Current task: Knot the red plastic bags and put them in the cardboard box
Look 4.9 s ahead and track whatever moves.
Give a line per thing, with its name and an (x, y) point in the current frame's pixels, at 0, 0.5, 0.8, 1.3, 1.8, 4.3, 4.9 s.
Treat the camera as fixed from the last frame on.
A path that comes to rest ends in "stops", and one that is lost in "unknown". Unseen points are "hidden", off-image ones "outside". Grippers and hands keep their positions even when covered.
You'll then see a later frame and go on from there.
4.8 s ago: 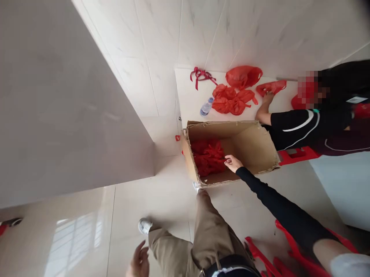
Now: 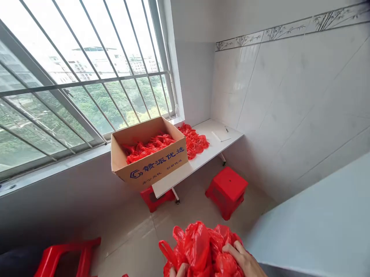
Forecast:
bunch of red plastic bags: (202, 252) (207, 173) (209, 149) (207, 125) (210, 117) stops
red plastic bag: hidden hidden hidden hidden hidden (208, 130) (213, 136)

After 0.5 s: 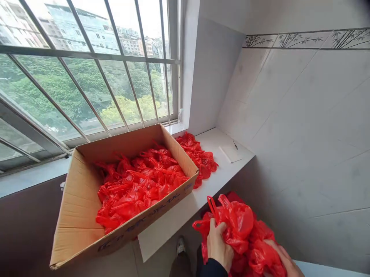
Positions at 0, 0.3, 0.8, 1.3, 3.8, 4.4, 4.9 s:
bunch of red plastic bags: (247, 261) (236, 197) (220, 146) (217, 131) (222, 133) stops
red plastic bag: hidden hidden hidden hidden (218, 151) (227, 162) (227, 166)

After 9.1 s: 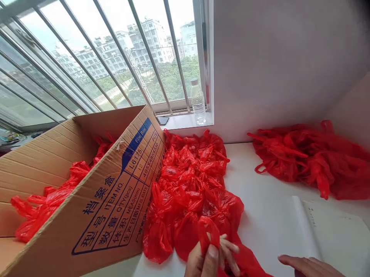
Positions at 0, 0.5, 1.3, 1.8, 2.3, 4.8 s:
red plastic bag: hidden hidden outside outside outside (171, 176)

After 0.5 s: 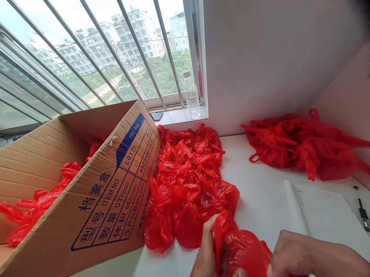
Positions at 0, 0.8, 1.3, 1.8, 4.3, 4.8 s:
red plastic bag: hidden outside outside outside (167, 170) (166, 163)

